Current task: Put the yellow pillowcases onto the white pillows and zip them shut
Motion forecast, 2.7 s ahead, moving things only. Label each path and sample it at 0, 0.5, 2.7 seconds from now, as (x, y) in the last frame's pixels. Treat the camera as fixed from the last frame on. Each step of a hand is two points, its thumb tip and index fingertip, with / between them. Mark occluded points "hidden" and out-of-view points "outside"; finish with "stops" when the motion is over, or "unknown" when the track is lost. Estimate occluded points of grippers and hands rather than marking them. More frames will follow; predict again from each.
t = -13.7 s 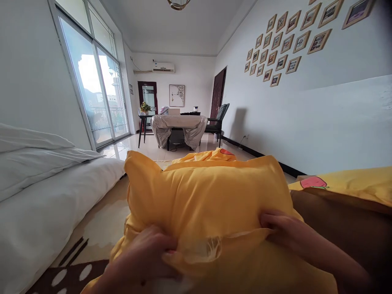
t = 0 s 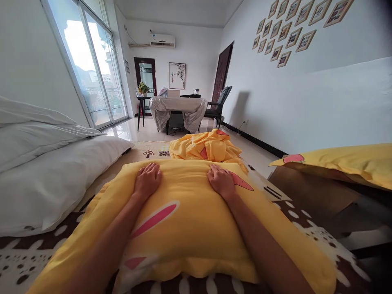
pillow in yellow rabbit-print case: (187, 216) (185, 218) (185, 202)
left hand: (160, 170)/(161, 166) (119, 187)/(121, 181) (182, 160)/(183, 162)
right hand: (209, 171)/(209, 165) (246, 190)/(243, 184) (188, 159)/(189, 161)

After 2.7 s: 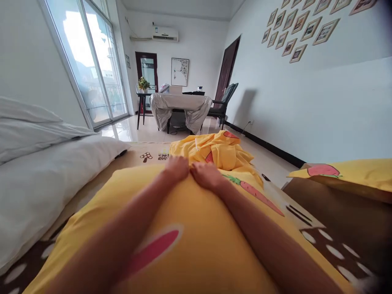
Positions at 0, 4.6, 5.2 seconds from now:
left hand: (185, 170)/(185, 172) (188, 154)/(190, 146) (159, 183)/(165, 177)

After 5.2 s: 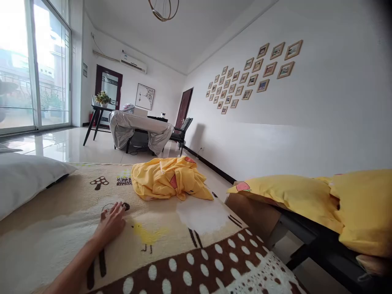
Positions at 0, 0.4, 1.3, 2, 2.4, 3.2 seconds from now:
empty yellow printed pillowcase: (181, 178) (181, 178) hidden (174, 204) (172, 209) (176, 203)
left hand: (120, 216)/(126, 207) (121, 218)/(127, 213) (123, 217)/(128, 213) (153, 227)/(154, 216) (153, 232)/(153, 238) (149, 247)/(172, 230)

